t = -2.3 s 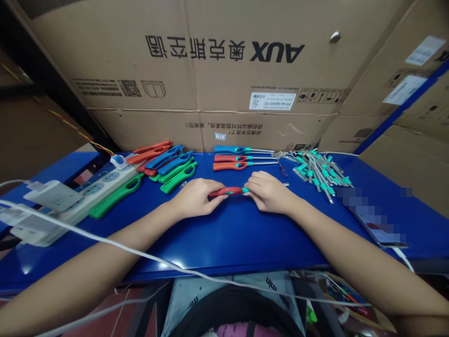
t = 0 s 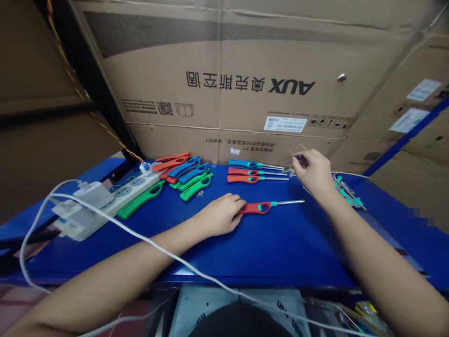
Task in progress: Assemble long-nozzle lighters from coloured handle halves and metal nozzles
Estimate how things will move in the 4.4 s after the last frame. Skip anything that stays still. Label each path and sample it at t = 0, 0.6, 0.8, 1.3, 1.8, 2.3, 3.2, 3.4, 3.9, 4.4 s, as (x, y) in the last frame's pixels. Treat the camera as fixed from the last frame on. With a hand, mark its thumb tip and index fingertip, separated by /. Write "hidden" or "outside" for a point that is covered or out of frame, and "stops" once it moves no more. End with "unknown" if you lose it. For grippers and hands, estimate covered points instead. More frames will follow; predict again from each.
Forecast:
red long-nozzle lighter: (261, 208) (253, 211) (252, 212) (261, 209) stops
small dark red screwdriver: (300, 160) (223, 185) (222, 184) (257, 174) (263, 177) (263, 181) (270, 185) stops
left hand: (242, 214)/(247, 209) (243, 215)/(252, 209) (243, 216)/(251, 210) (248, 212)/(251, 205) (236, 185)/(242, 187) (239, 187)/(239, 184) (248, 204)/(252, 195) (247, 204)/(252, 195) (249, 205)/(252, 195) (251, 210)/(254, 199)
right hand: (293, 159)/(290, 159) (215, 186)/(213, 188) (214, 187)/(212, 187) (255, 166)/(252, 172) (271, 169)/(268, 174) (267, 172)/(266, 179) (271, 172)/(271, 180) (272, 172)/(272, 180) (269, 173)/(268, 180) (264, 186)/(258, 165)

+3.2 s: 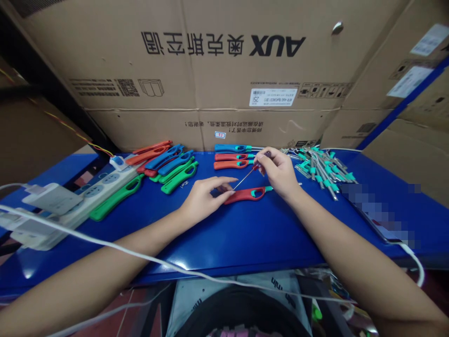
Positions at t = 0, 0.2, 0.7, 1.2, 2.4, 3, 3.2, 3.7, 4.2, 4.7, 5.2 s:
red long-nozzle lighter: (253, 194) (252, 194) (252, 194) (251, 194) (245, 200) stops
small dark red screwdriver: (253, 168) (253, 169) (252, 169) (248, 171) (244, 173) (240, 177) (238, 175) (232, 176) (234, 176) (238, 179) (236, 183)
left hand: (233, 192)/(238, 182) (233, 191)/(238, 181) (235, 192)/(238, 182) (237, 197)/(241, 186) (238, 208)/(242, 197) (238, 208)/(240, 199) stops
right hand: (256, 154)/(257, 163) (257, 154)/(258, 163) (254, 155)/(253, 163) (248, 170)/(240, 147) (240, 177)/(237, 152) (235, 184)/(228, 161) (236, 182)/(225, 161) (230, 171)/(216, 162) (231, 177)/(221, 168) (228, 183)/(228, 178) (233, 180)/(224, 176)

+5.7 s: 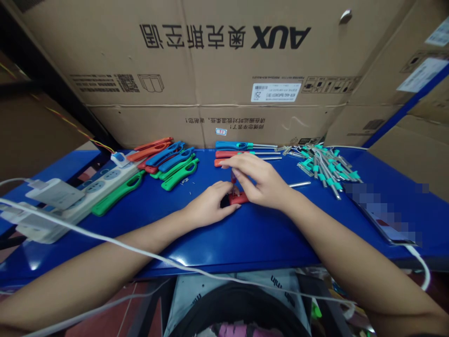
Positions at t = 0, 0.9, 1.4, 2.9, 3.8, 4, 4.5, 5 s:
right hand: (236, 173)/(220, 171) (233, 172)/(217, 166) (232, 175)/(220, 170) (231, 178)/(226, 177) (228, 181)/(227, 180) (233, 176)/(218, 176) stops

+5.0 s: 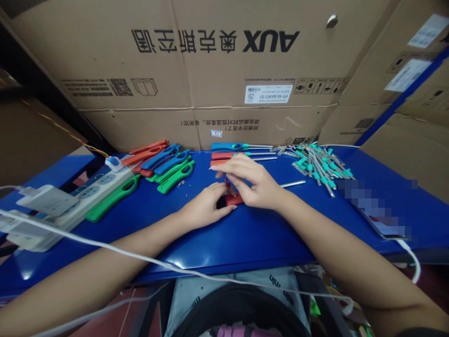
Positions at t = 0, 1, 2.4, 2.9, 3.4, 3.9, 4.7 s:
red long-nozzle lighter: (238, 199) (241, 198) (251, 190) (237, 149) stops
small dark red screwdriver: (229, 181) (233, 184) (303, 145) (314, 142) (310, 145) (300, 155) (296, 156)
left hand: (235, 205)/(231, 200) (235, 205)/(234, 198) (230, 197)/(238, 189) (222, 154)/(227, 148) (222, 155)/(226, 151) stops
right hand: (230, 177)/(212, 176) (224, 180)/(224, 182) (293, 144)/(295, 147) (302, 140)/(303, 144) (298, 146)/(298, 148) (296, 161)/(292, 159) (290, 157)/(284, 154)

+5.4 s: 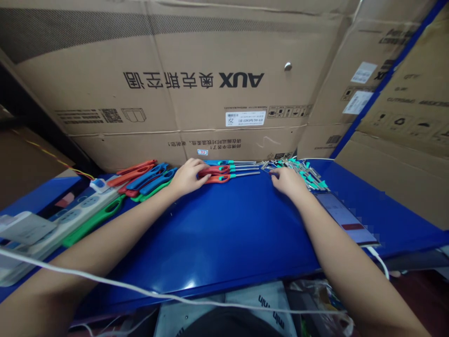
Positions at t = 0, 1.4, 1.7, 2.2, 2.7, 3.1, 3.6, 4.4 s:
small dark red screwdriver: (274, 173) (256, 180) stops
green handle half: (94, 220) (95, 235) (134, 249) (229, 215) (225, 206) (229, 204) (226, 198) (222, 202)
green handle half: (95, 223) (96, 239) (133, 254) (228, 219) (225, 210) (208, 207) (225, 219) (209, 214)
left hand: (210, 174)/(210, 169) (113, 215)/(105, 213) (152, 239)/(138, 241) (235, 223)/(233, 216) (221, 211)/(223, 201) (215, 208)/(220, 194) (230, 219)/(229, 206) (224, 217)/(230, 211)
right hand: (273, 177)/(270, 173) (263, 174)/(261, 173) (255, 173)/(254, 175) (240, 215)/(236, 216) (240, 211)/(243, 207) (243, 189)/(246, 194) (242, 197)/(254, 203) (286, 176)/(293, 173)

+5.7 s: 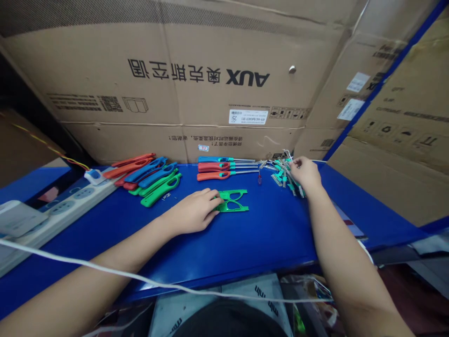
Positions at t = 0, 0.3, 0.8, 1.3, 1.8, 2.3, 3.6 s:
green handle half: (231, 207) (231, 207) (231, 207) (231, 207) (231, 207) (231, 207) (218, 205)
metal nozzle with teal collar and wire: (295, 164) (272, 181) (247, 188) (240, 194) (238, 199) (239, 195) (240, 202)
left hand: (218, 211)/(224, 206) (210, 210)/(216, 204) (218, 205)/(212, 189) (221, 202)/(226, 190) (217, 189)/(218, 188) (218, 194)/(218, 195) (209, 199)/(210, 202)
right hand: (289, 164)/(290, 166) (259, 170)/(259, 171) (240, 191)/(238, 190) (238, 195)/(233, 196) (237, 202)/(237, 201) (240, 196)/(235, 196) (240, 201)/(240, 203)

